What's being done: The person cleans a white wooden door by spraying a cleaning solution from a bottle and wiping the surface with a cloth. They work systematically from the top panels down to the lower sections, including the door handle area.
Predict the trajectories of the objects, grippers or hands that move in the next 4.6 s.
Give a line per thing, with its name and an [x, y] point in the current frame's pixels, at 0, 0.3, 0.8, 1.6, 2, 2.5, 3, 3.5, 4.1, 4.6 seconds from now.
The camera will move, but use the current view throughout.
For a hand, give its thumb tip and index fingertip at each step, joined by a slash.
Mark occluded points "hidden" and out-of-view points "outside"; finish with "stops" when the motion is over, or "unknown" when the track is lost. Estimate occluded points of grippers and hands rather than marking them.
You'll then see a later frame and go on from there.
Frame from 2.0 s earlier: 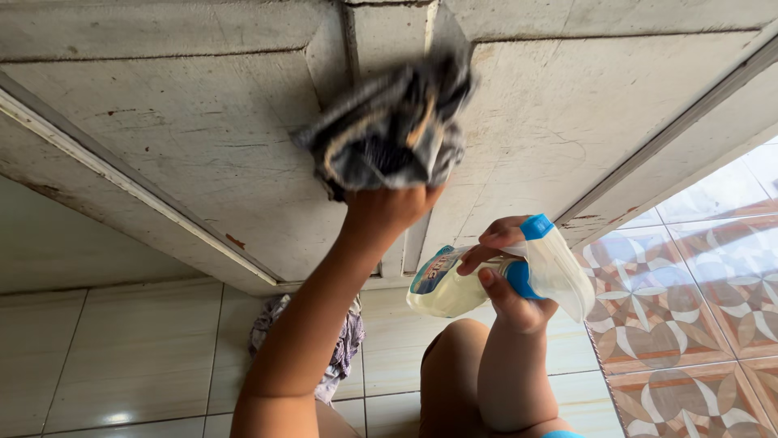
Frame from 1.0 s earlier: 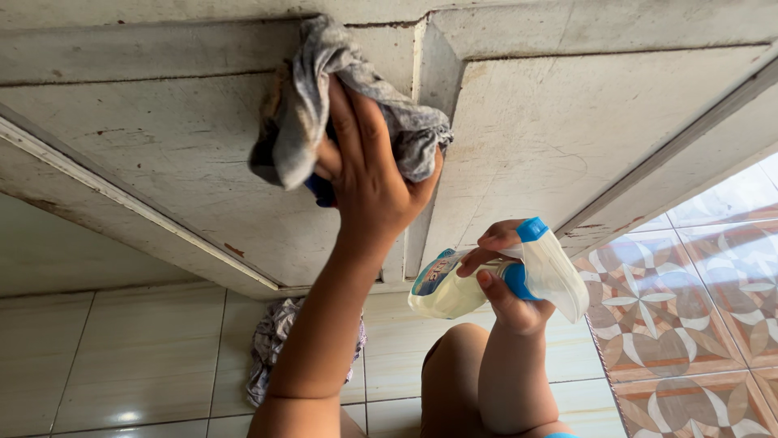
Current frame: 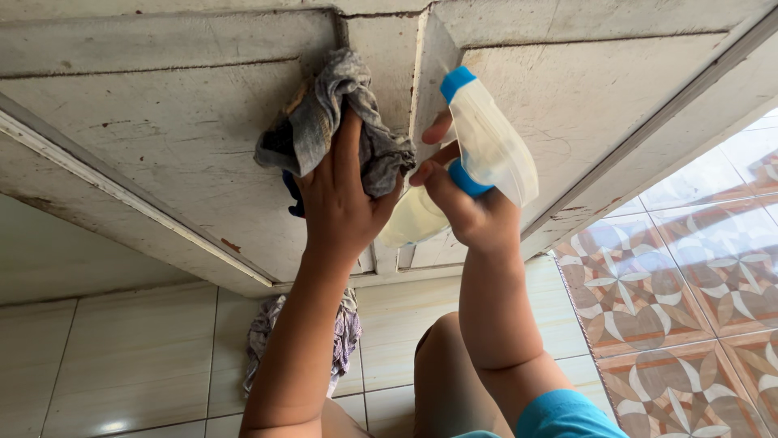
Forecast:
grey cleaning cloth: [331, 128] [329, 124] [339, 127] [391, 99] [379, 201] [366, 170] [345, 137] [368, 245] [314, 98] [374, 145]
clear spray bottle with blue nozzle: [462, 174] [467, 164] [474, 168] [506, 232] [498, 238] [496, 242] [497, 246] [503, 248] [490, 248] [489, 248]
left hand: [403, 170]/[351, 111] [393, 176]/[349, 107] [404, 171]/[374, 114] [427, 153]/[420, 120] [412, 215]/[417, 192] [412, 195]/[400, 166] [420, 172]/[392, 131] [394, 252]/[392, 237] [393, 138]/[366, 79] [420, 183]/[411, 144]
right hand: [434, 172]/[447, 111] [439, 160]/[451, 100] [450, 166]/[459, 109] [489, 222]/[504, 184] [483, 231]/[497, 196] [483, 231]/[498, 198] [480, 235]/[493, 202] [488, 237]/[503, 203] [475, 240]/[486, 207] [473, 238]/[488, 205]

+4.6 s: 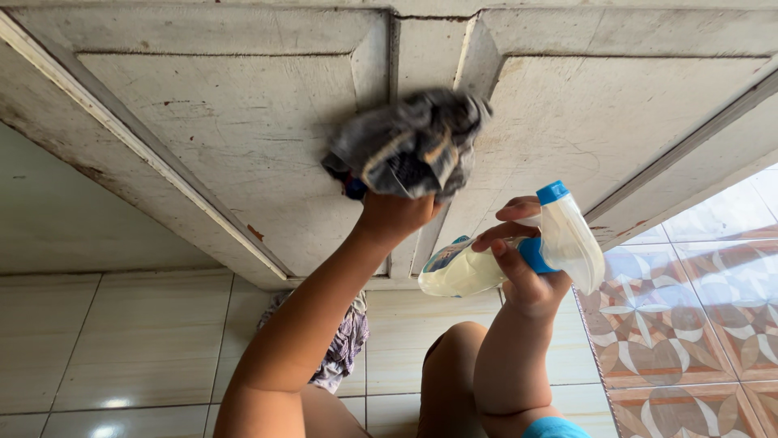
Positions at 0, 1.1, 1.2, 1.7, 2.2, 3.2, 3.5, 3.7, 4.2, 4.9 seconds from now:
grey cleaning cloth: [407, 146] [56, 31] [62, 35] outside [706, 17] outside [68, 18] [43, 21] [501, 4] [164, 17]
clear spray bottle with blue nozzle: [514, 255] [529, 251] [532, 250] [553, 248] [592, 265] [567, 258] [545, 257] [525, 257] [504, 254] [485, 246]
left hand: [449, 186]/[444, 147] [141, 25]/outside [127, 24]/outside [575, 61]/outside [737, 94]/outside [247, 37]/outside [86, 43]/outside [65, 25]/outside [545, 96]/[529, 59] [248, 31]/outside
right hand: [499, 244]/[517, 213] [516, 241]/[533, 209] [521, 238]/[539, 208] [544, 232]/[566, 205] [586, 250]/[614, 229] [553, 243]/[578, 218] [531, 246]/[555, 218] [512, 248]/[533, 217] [492, 244]/[512, 212] [472, 242]/[483, 210]

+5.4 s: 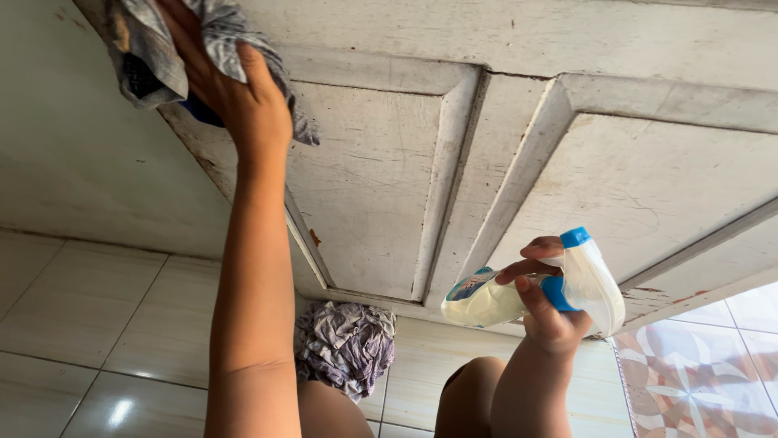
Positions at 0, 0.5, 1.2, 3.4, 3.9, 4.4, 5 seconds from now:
grey cleaning cloth: [201, 58] [465, 73] [339, 51] hidden hidden outside outside
clear spray bottle with blue nozzle: [537, 291] [551, 298] [543, 299] [529, 301] [533, 306] [544, 305] [536, 293]
left hand: [247, 61]/[171, 26] [534, 142]/[518, 70] [400, 77]/[376, 41] unknown
right hand: [524, 284]/[538, 254] [539, 284]/[559, 255] [529, 287]/[546, 259] [514, 292]/[528, 263] [518, 295]/[533, 267] [535, 293]/[554, 265] [525, 283]/[540, 255]

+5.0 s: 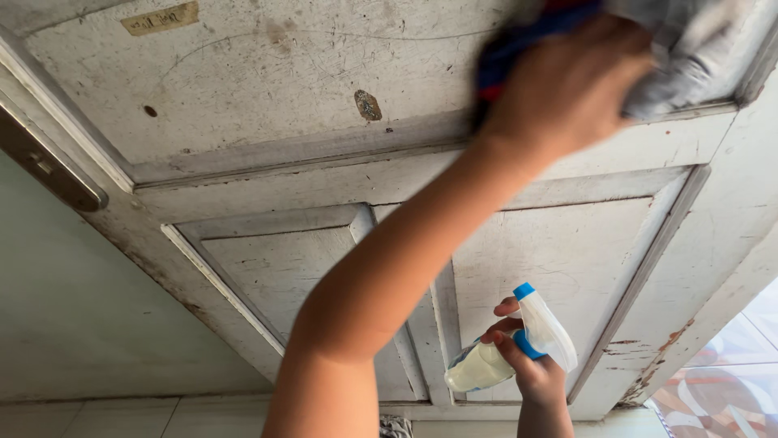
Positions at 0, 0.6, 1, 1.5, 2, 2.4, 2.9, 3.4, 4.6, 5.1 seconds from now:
grey cleaning cloth: [614, 49] [242, 73] [222, 138] [207, 189] [381, 163] [305, 178] [176, 209] [232, 289] [162, 229] [237, 294]
clear spray bottle with blue nozzle: [513, 347] [509, 350] [514, 346] [517, 346] [510, 351] [492, 345] [478, 345] [478, 347] [480, 355] [481, 355]
left hand: [643, 86]/[648, 55] [327, 57]/[283, 26] unknown
right hand: [500, 339]/[505, 309] [495, 342]/[500, 311] [501, 341]/[505, 309] [502, 338]/[508, 309] [494, 342]/[500, 312] [476, 339]/[481, 310] [465, 339]/[467, 311] [462, 342]/[465, 313] [465, 350]/[465, 320] [465, 350]/[467, 319]

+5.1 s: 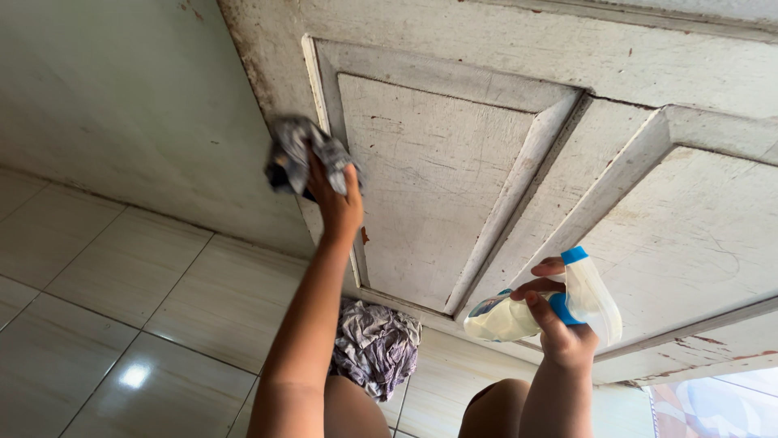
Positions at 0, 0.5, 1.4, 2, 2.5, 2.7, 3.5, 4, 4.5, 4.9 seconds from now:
grey cleaning cloth: [310, 158] [317, 136] [300, 89] [310, 95] [325, 91] [328, 76] outside outside outside outside
clear spray bottle with blue nozzle: [547, 309] [552, 307] [507, 282] [505, 200] [580, 71] outside hidden hidden hidden hidden
left hand: [352, 167]/[309, 145] [363, 143]/[328, 112] [357, 104]/[331, 63] [377, 112]/[352, 69] [374, 79]/[338, 57] [365, 58]/[317, 51] outside outside outside outside
right hand: [532, 298]/[547, 270] [538, 296]/[554, 267] [489, 277]/[496, 249] [487, 204]/[481, 168] [555, 92]/[540, 40] outside unknown

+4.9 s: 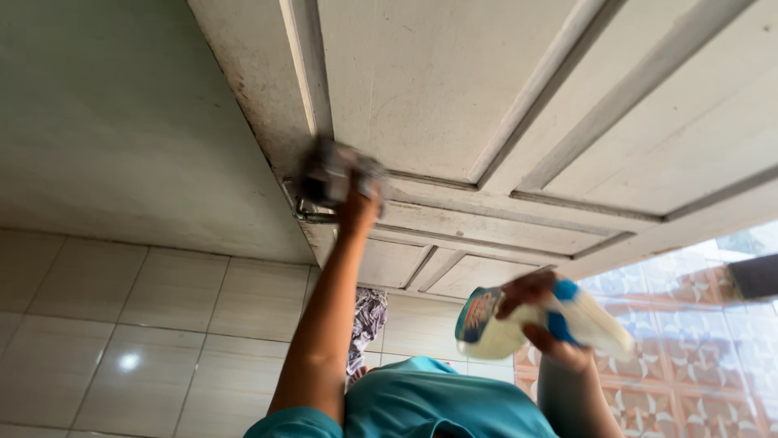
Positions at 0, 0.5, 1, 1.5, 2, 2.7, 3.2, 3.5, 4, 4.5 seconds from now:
grey cleaning cloth: [342, 176] [317, 168] [315, 168] [319, 174] [372, 170] [482, 147] [474, 144] [482, 145] [477, 138] [486, 139]
clear spray bottle with blue nozzle: [539, 321] [532, 272] [561, 244] [567, 277] [590, 299] [693, 329] outside outside outside outside
left hand: [374, 182]/[358, 156] [359, 172]/[336, 140] [356, 176]/[335, 144] [358, 180]/[337, 149] [414, 197]/[395, 157] [530, 177]/[527, 130] [518, 166]/[516, 124] [523, 163]/[523, 125] [519, 159]/[513, 119] [526, 156]/[519, 117]
right hand: [532, 329]/[527, 297] [521, 262]/[529, 242] [548, 228]/[568, 199] [564, 260]/[585, 244] [582, 281]/[607, 262] [678, 310]/[708, 285] outside outside outside outside

